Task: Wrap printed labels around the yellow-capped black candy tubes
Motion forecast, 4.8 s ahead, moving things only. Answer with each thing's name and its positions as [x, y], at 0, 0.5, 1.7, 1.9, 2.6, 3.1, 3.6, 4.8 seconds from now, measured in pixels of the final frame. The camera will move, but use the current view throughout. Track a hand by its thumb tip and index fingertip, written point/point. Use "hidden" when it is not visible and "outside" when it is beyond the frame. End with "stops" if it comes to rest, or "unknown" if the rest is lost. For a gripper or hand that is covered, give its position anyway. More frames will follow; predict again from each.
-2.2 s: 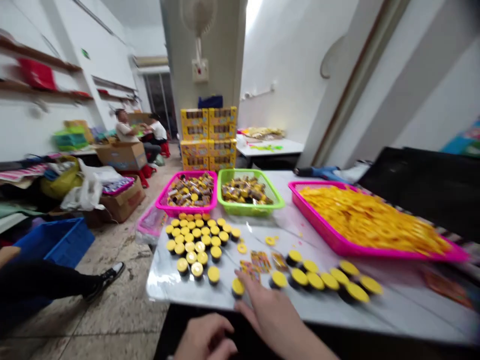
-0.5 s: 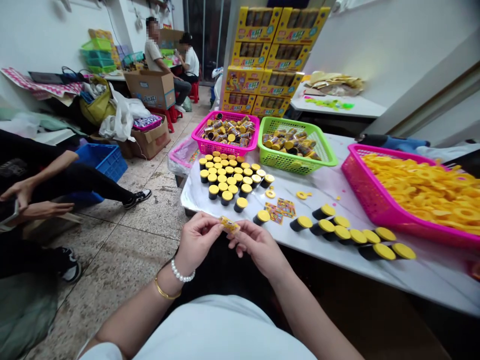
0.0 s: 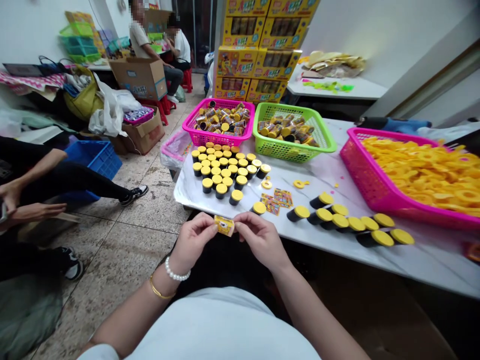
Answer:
yellow-capped black candy tube: [258, 209] [258, 209] [258, 209] [258, 209] [258, 209] [258, 209] [247, 216] [280, 230]
colorful printed label sleeve: [224, 226] [204, 226] [220, 246] [223, 249] [214, 237] [211, 234] [225, 218] [269, 228]
left hand: [219, 225]/[218, 231] [204, 217]/[204, 226] [218, 239]/[226, 235] [222, 246]/[219, 245] [214, 236]/[214, 237] [212, 231]/[207, 236] [225, 219]/[219, 221] [273, 239]/[266, 217]
right hand: [233, 223]/[231, 225] [230, 232]/[226, 226] [224, 243]/[226, 249] [220, 242]/[224, 243] [217, 236]/[217, 240] [243, 216]/[248, 205] [254, 211]/[247, 207] [282, 240]/[287, 221]

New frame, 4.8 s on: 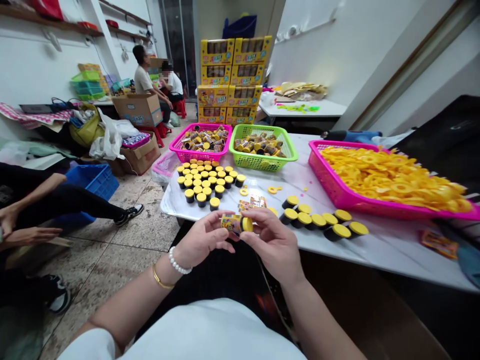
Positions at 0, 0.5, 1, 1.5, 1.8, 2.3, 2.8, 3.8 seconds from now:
yellow-capped black candy tube: [240, 225] [232, 229] [215, 234] [215, 232] [219, 227] hidden hidden hidden
yellow-capped black candy tube: [289, 216] [289, 216] [289, 216] [289, 216] [289, 216] [269, 218] [221, 206] [218, 204]
colorful printed label sleeve: [231, 224] [229, 229] [214, 233] [214, 231] [216, 227] hidden hidden hidden
left hand: [230, 230]/[232, 216] [237, 233]/[238, 222] [215, 223]/[218, 229] [209, 220]/[217, 240] [210, 223]/[228, 236] [217, 239]/[218, 244] [212, 230]/[214, 230] [216, 240]/[218, 243]
right hand: [241, 232]/[244, 216] [235, 235]/[240, 224] [217, 238]/[217, 228] [219, 237]/[217, 226] [223, 229]/[213, 224] [242, 184]/[241, 178] [216, 204]/[218, 199] [259, 203]/[261, 201]

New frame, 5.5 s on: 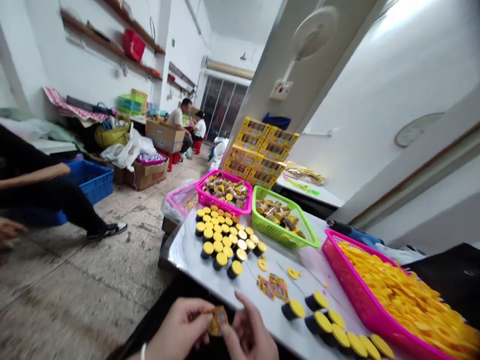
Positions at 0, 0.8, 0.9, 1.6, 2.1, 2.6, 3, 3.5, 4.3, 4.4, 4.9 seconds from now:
yellow-capped black candy tube: [235, 270] [235, 270] [235, 270] [235, 270] [235, 270] [235, 270] [235, 270] [235, 270] [237, 273] [245, 280] [240, 288]
colorful printed label sleeve: [217, 320] [219, 299] [220, 299] [217, 299] [215, 301] [219, 309] [225, 303] [215, 301] [211, 295] [212, 285] [223, 288]
left hand: [220, 310]/[221, 318] [214, 298]/[212, 311] [211, 297]/[211, 299] [209, 290]/[207, 295] [209, 290]/[201, 283] [212, 309]/[209, 319] [210, 287]/[208, 299] [210, 297]/[209, 302] [212, 287]/[207, 290] [210, 282]/[207, 285] [220, 285]/[216, 287]

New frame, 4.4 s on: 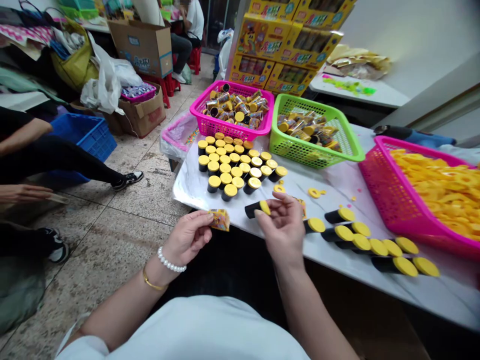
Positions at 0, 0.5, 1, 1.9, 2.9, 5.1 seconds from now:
yellow-capped black candy tube: [258, 209] [252, 218] [239, 230] [232, 231] [241, 245] hidden
colorful printed label sleeve: [220, 220] [232, 221] [229, 229] [229, 229] [239, 243] hidden
left hand: [217, 218]/[215, 220] [228, 219]/[225, 221] [235, 232]/[234, 220] [234, 232]/[232, 223] [241, 227]/[239, 244] unknown
right hand: [256, 209]/[266, 199] [253, 221]/[258, 215] [242, 238]/[248, 223] [235, 246]/[240, 234] [241, 249]/[241, 241] [316, 145]/[306, 143]

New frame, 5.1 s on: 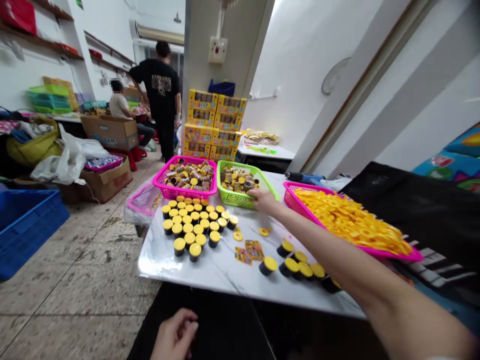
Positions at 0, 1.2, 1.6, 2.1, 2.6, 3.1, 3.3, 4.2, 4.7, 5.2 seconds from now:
yellow-capped black candy tube: [268, 266] [268, 266] [268, 266] [264, 269] [220, 249] [219, 254] stops
colorful printed label sleeve: hidden hidden hidden hidden hidden [250, 256] [249, 254] [212, 310] [198, 303] [191, 299]
yellow plastic ring with handle: [238, 235] [246, 235] stops
right hand: [252, 200]/[246, 199] [246, 240]/[249, 237] [250, 227]/[252, 224] [263, 269]/[259, 261] [224, 253]/[217, 243] [243, 261]/[242, 252] [253, 253]/[251, 253] [214, 304]/[217, 324] [203, 296]/[207, 324] [194, 302]/[193, 312]

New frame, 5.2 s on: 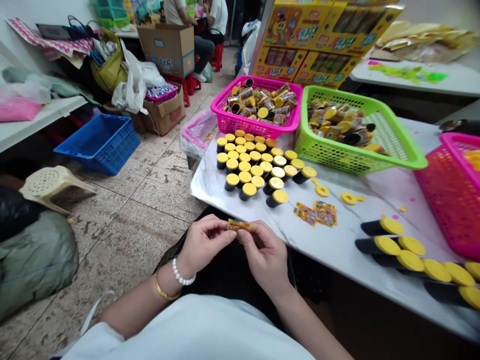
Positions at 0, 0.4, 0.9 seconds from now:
yellow-capped black candy tube: [277, 198] [277, 198] [282, 211]
left hand: [236, 233]/[235, 233] [233, 228]/[229, 229] [236, 219]/[233, 220]
right hand: [242, 229]/[239, 235] [238, 230]/[236, 237] [279, 211]/[288, 201]

